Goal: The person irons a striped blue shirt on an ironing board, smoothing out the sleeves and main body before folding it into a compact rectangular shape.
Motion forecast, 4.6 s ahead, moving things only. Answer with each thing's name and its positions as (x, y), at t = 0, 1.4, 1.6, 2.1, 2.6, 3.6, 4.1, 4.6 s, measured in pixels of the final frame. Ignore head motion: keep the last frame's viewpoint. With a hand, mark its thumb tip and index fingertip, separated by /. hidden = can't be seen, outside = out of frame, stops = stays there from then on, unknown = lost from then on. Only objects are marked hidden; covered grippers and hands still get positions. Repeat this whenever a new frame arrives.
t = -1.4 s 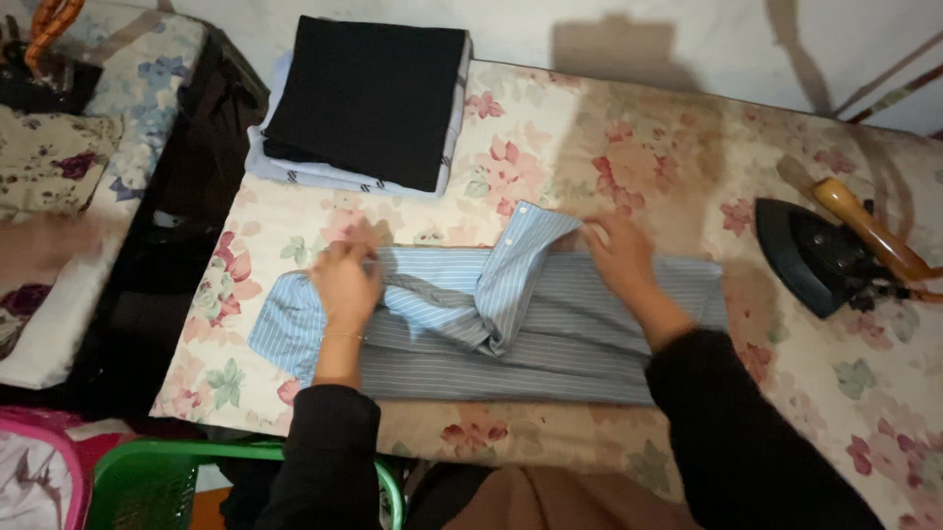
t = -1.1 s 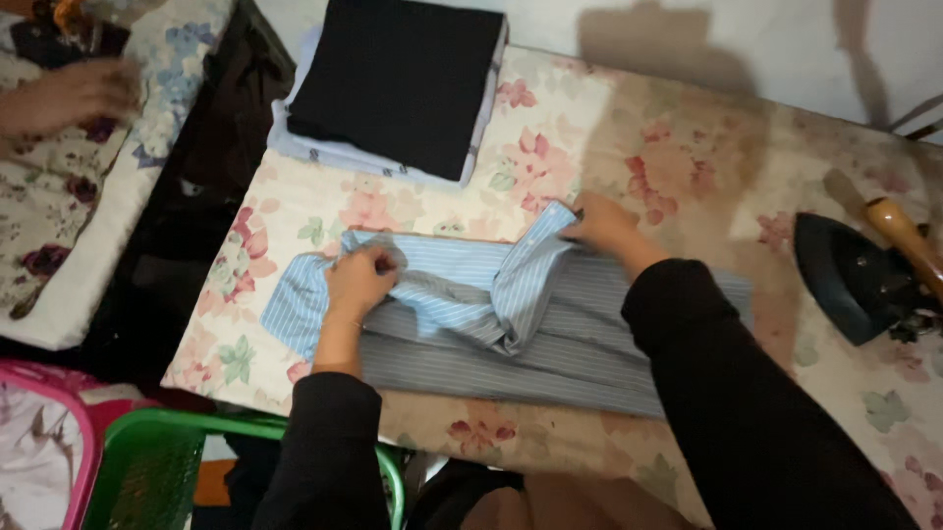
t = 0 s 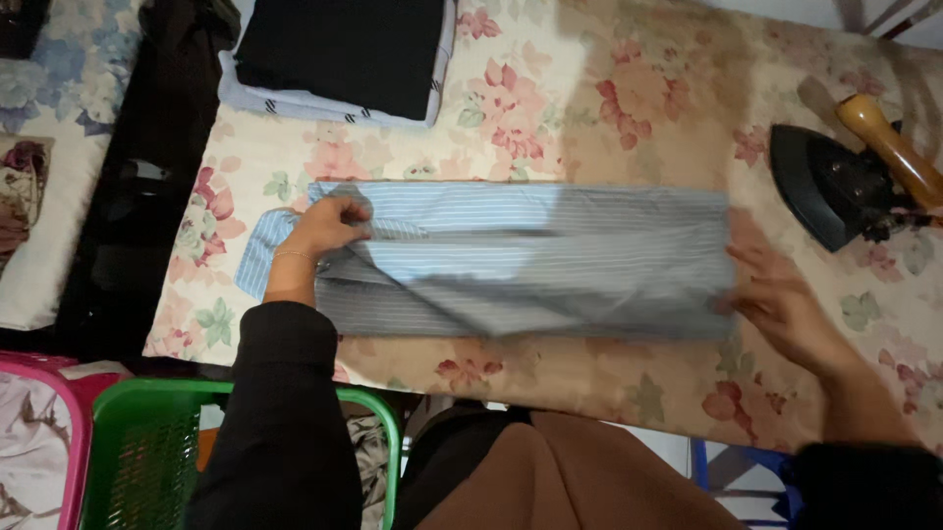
blue striped shirt: (494, 261) (502, 267) (510, 273) (497, 262) stops
left hand: (376, 241)/(375, 226) (342, 228)/(363, 232) (356, 206)/(345, 214) (386, 217)/(354, 215) (394, 241)/(354, 218) (401, 250)/(372, 191) (498, 300)/(451, 220) (490, 312)/(451, 250)
right hand: (737, 308)/(720, 316) (744, 438)/(710, 429) (753, 310)/(769, 292) (719, 204)/(732, 219) (712, 197)/(727, 198) (709, 272)/(716, 262) (730, 227)/(735, 230) (705, 247)/(727, 232)

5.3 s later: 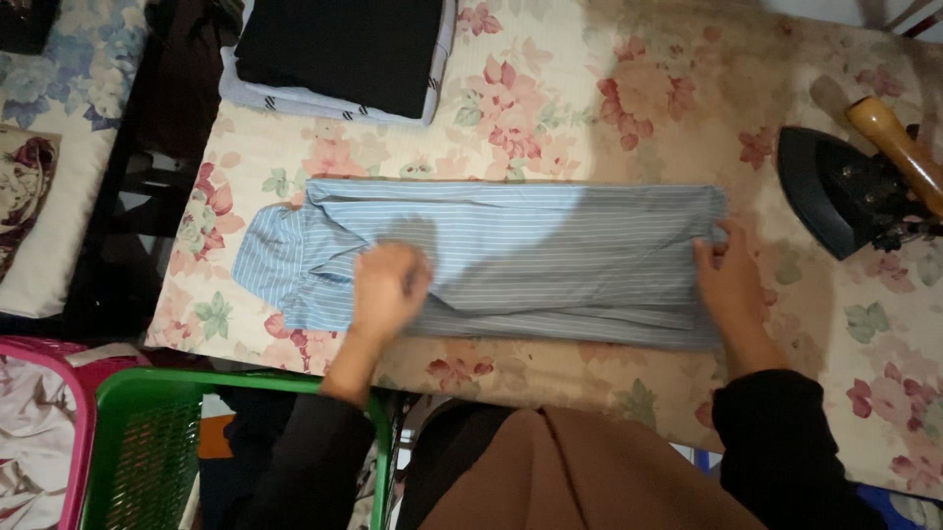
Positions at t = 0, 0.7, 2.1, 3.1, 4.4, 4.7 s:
black iron with wooden handle: (850, 180) (850, 180) (473, 253) (718, 246) (831, 226) (831, 226)
left hand: (434, 285)/(424, 273) (442, 258)/(382, 209) (338, 209)/(329, 189) (358, 222)/(340, 193) (316, 173)/(306, 184) (251, 213)/(232, 230)
right hand: (701, 248)/(720, 232) (811, 208)/(839, 167) (456, 257)/(475, 201) (736, 242)/(752, 229) (715, 275)/(731, 281) (716, 279)/(734, 284)

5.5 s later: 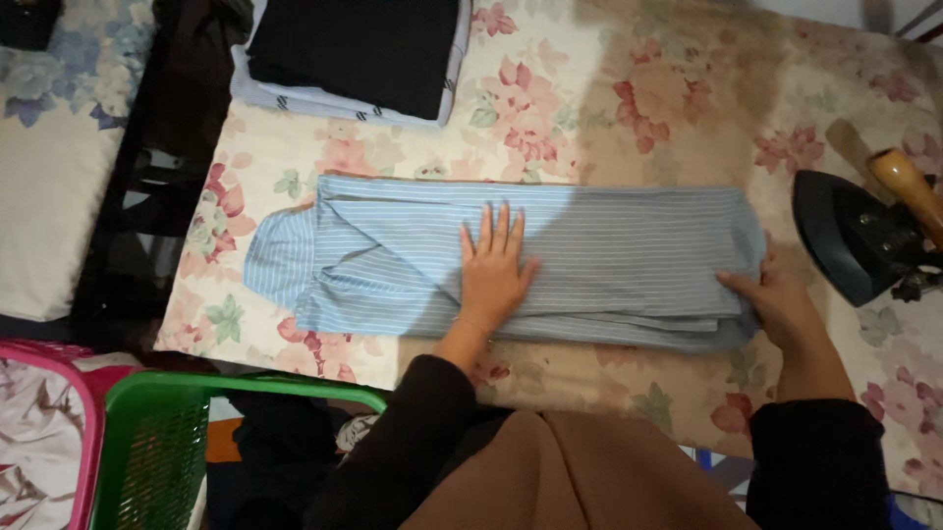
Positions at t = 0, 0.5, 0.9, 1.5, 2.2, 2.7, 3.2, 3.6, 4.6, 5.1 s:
blue striped shirt: (528, 261) (457, 254) (398, 237) (400, 245) (394, 254) (472, 241) (513, 238) (506, 246) (511, 240) (516, 241)
left hand: (537, 263)/(520, 219) (554, 297)/(527, 225) (286, 214)/(353, 200) (306, 217)/(320, 213) (489, 351)/(514, 319) (583, 349)/(607, 324) (531, 258)/(527, 222) (487, 256)/(470, 231) (500, 208)/(465, 178) (474, 182)/(450, 173)
right hand: (722, 283)/(727, 267) (597, 217)/(623, 147) (360, 309)/(346, 232) (493, 341)/(471, 303) (473, 181)/(476, 180) (582, 176)/(587, 178) (560, 236)/(560, 210) (501, 219)/(496, 207) (578, 219)/(601, 186) (619, 208)/(629, 205)

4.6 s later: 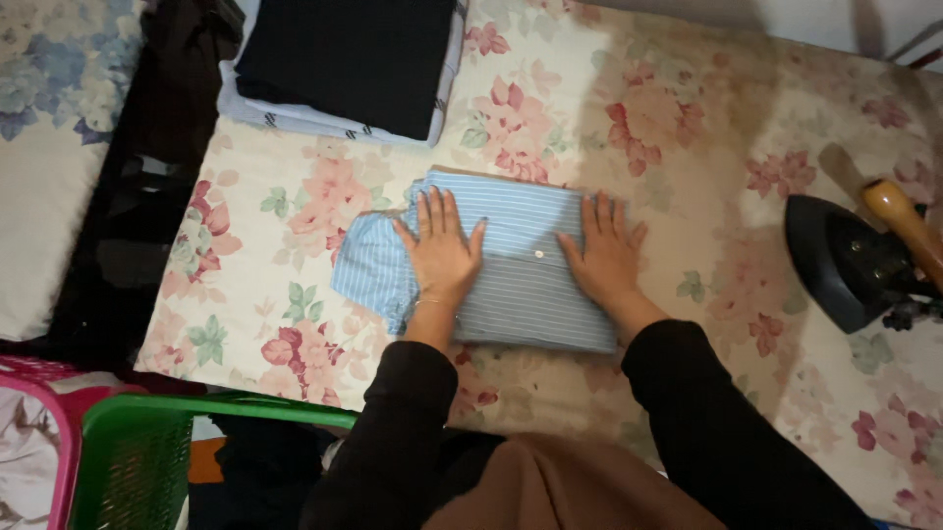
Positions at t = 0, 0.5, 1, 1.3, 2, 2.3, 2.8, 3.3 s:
blue striped shirt: (498, 262) (504, 262) (526, 240) (514, 269) (511, 275) (514, 258) (516, 265) (510, 256)
left hand: (486, 232)/(450, 202) (459, 205)/(437, 195) (403, 309)/(416, 315) (417, 365)/(406, 370) (374, 304)/(359, 287) (370, 283)/(383, 289) (419, 317)/(391, 306) (385, 287)/(397, 282)
right hand: (564, 244)/(588, 210) (606, 232)/(617, 229) (687, 308)/(687, 291) (668, 327)/(657, 319) (536, 263)/(535, 247) (441, 278)/(448, 259) (439, 283)/(436, 271) (409, 299)/(423, 276)

